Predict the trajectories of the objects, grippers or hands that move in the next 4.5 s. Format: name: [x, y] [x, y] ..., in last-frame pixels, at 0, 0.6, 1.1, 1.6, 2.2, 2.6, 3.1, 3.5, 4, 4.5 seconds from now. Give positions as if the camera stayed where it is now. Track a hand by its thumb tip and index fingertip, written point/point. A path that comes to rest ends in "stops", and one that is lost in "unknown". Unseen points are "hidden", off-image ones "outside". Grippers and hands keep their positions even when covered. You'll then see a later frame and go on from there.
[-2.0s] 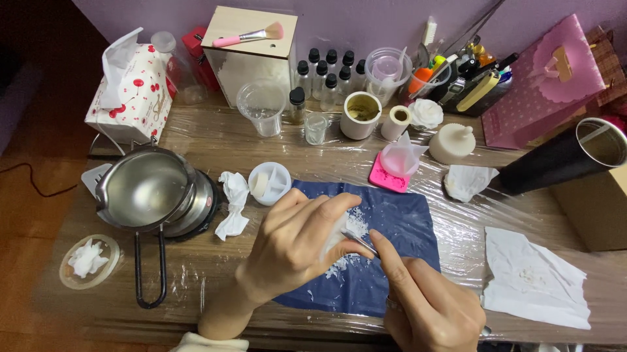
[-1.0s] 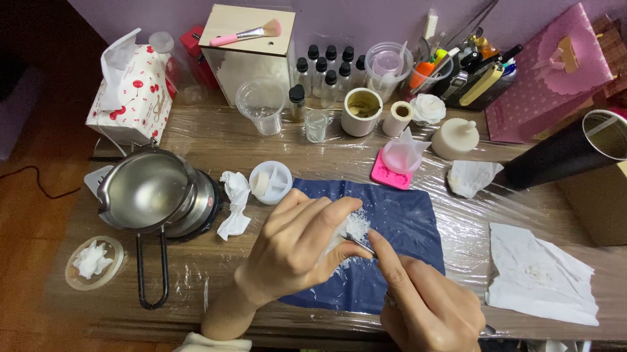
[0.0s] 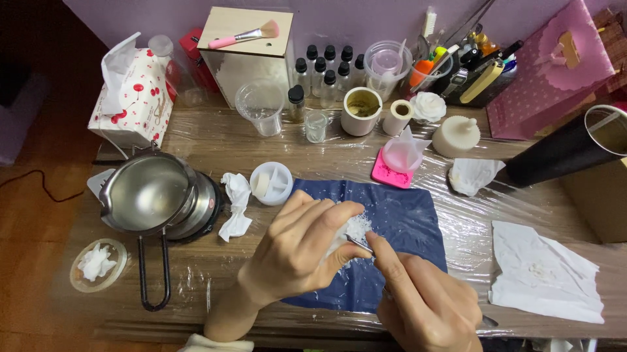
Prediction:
white wax piece: [339, 237] [333, 231] [332, 236] [332, 233] [328, 239] [324, 219] [331, 226] [333, 229] [345, 234] [341, 234]
metal carving tool: [365, 247] [362, 237] [365, 241] [367, 239] [370, 257] [380, 236] [372, 246] [373, 249] [373, 250] [376, 253]
left hand: [372, 253]/[359, 207] [367, 251]/[350, 214] [364, 268]/[358, 227] [359, 253]/[358, 220] [366, 270]/[352, 234] [369, 255]/[346, 205] [376, 257]/[347, 208] [380, 262]/[350, 209] [382, 263]/[363, 212] [384, 266]/[354, 214]
right hand: [424, 272]/[375, 236] [418, 258]/[373, 230] [420, 248]/[373, 232] [418, 252]/[378, 226] [402, 243]/[370, 241] [406, 244]/[388, 222] [428, 256]/[384, 229] [437, 272]/[382, 232] [422, 260]/[381, 234] [443, 283]/[388, 237]

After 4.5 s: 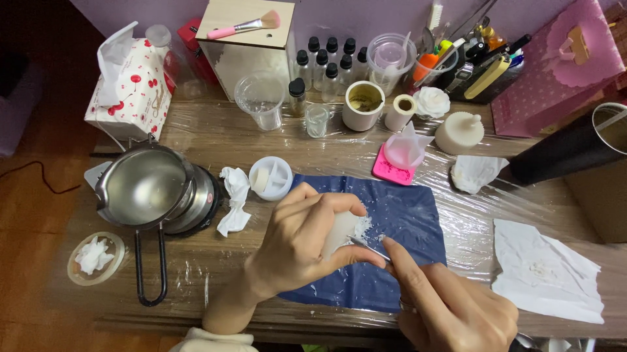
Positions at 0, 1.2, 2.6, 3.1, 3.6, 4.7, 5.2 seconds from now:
white wax piece: [340, 232] [347, 231] [350, 232] [341, 233] [336, 234] [332, 214] [333, 222]
metal carving tool: [375, 252] [374, 250] [371, 247] [368, 244] [377, 254] [390, 248] [374, 250]
left hand: [384, 266]/[354, 212] [384, 260]/[365, 210] [375, 257]/[365, 214] [373, 258]/[367, 223] [365, 268]/[361, 228] [367, 259]/[355, 211] [371, 273]/[356, 219]
right hand: [444, 284]/[388, 236] [420, 260]/[387, 235] [422, 260]/[381, 236] [417, 259]/[377, 234] [415, 260]/[385, 240] [411, 255]/[399, 232] [404, 259]/[380, 235]

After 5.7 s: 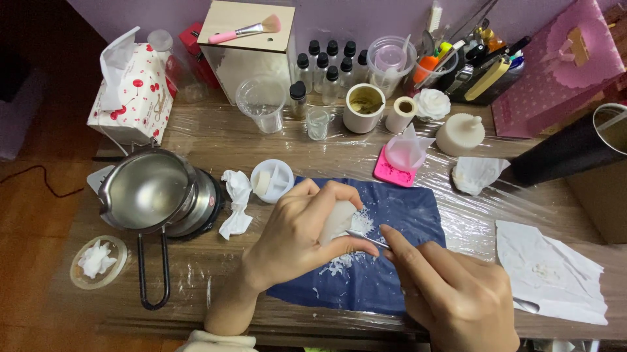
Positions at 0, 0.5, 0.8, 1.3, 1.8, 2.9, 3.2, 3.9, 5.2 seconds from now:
white wax piece: [338, 221] [341, 224] [342, 224] [346, 226] [346, 227] [341, 236] [337, 240] [320, 220] [303, 213]
left hand: [375, 258]/[355, 205] [377, 260]/[357, 210] [374, 261]/[356, 210] [375, 261]/[361, 213] [376, 260]/[359, 212] [367, 262]/[363, 229] [361, 279]/[358, 236] [349, 241]/[343, 216] [350, 236]/[317, 205]
right hand: [399, 253]/[386, 228] [429, 272]/[385, 232] [421, 270]/[381, 233] [419, 266]/[382, 234] [414, 266]/[379, 233] [404, 255]/[373, 235] [390, 256]/[374, 243] [387, 243]/[382, 232] [402, 237]/[392, 230]

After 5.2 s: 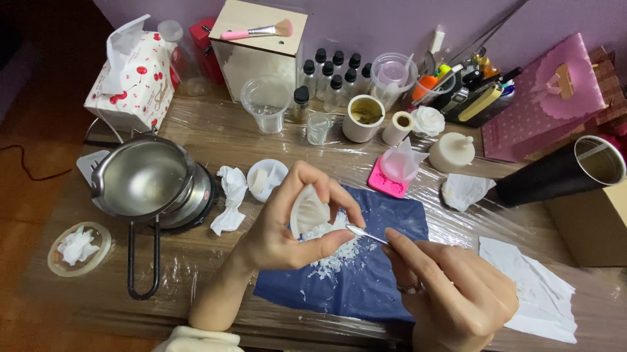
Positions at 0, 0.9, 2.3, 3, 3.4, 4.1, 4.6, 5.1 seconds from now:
white wax piece: [309, 210] [335, 224] [333, 231] [340, 227] [345, 226] [348, 226] [348, 229] [344, 238]
metal carving tool: [378, 240] [373, 252] [373, 261] [367, 258] [365, 254] [366, 254] [372, 252] [369, 257]
left hand: [351, 237]/[323, 204] [360, 261]/[351, 214] [371, 282]/[349, 219] [372, 273]/[353, 214] [371, 269]/[352, 216] [371, 268]/[354, 216] [371, 264]/[359, 222] [368, 271]/[360, 231]
right hand: [401, 241]/[391, 234] [387, 259]/[381, 241] [429, 285]/[388, 249] [439, 284]/[380, 244] [434, 287]/[380, 241] [398, 271]/[381, 243] [405, 260]/[388, 243] [419, 270]/[384, 246]

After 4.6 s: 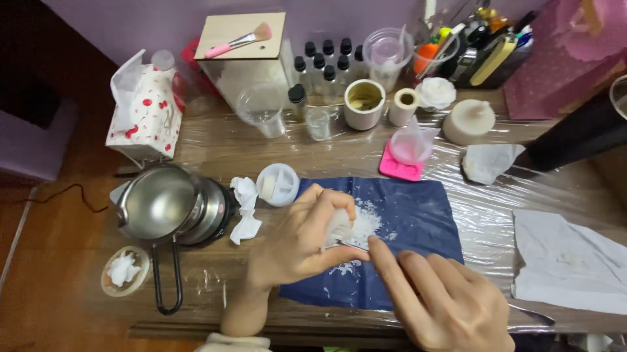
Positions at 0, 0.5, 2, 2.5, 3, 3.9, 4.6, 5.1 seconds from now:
white wax piece: [338, 227] [337, 236] [331, 238] [330, 239] [332, 243] [331, 247] [320, 219] [321, 232]
metal carving tool: [361, 248] [362, 253] [366, 248] [365, 253] [359, 254] [353, 257] [395, 245] [370, 256]
left hand: [362, 260]/[350, 218] [364, 267]/[354, 227] [359, 288]/[343, 228] [364, 276]/[345, 226] [365, 283]/[344, 230] [370, 287]/[337, 231] [353, 227]/[335, 209] [358, 280]/[343, 216]
right hand: [395, 253]/[376, 237] [416, 260]/[376, 240] [399, 247]/[371, 235] [413, 253]/[370, 239] [405, 262]/[366, 242] [386, 274]/[360, 245] [412, 240]/[407, 232] [384, 262]/[378, 241]

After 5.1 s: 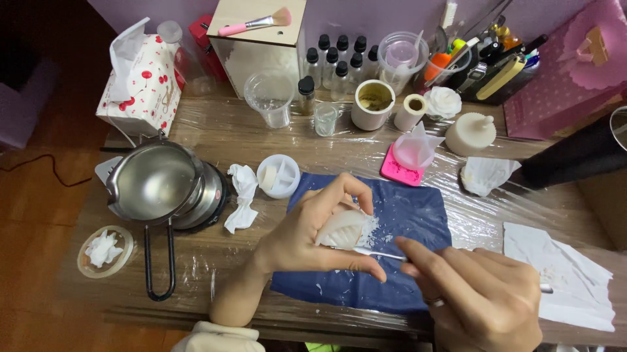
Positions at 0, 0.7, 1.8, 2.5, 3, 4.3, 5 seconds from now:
white wax piece: [342, 228] [329, 246] [325, 248] [329, 242] [329, 238] [320, 216] [339, 224]
metal carving tool: [392, 256] [377, 257] [375, 244] [371, 234] [365, 227] [403, 241] [413, 225]
left hand: [378, 279]/[366, 213] [383, 275]/[386, 246] [383, 256]/[383, 243] [384, 247]/[379, 234] [380, 233]/[379, 231] [323, 270]/[343, 208] [347, 281]/[359, 213]
right hand: [408, 263]/[401, 241] [392, 262]/[386, 246] [393, 246]/[383, 243] [395, 241]/[384, 247] [393, 237]/[384, 242] [426, 243]/[414, 237] [435, 231]/[421, 223]

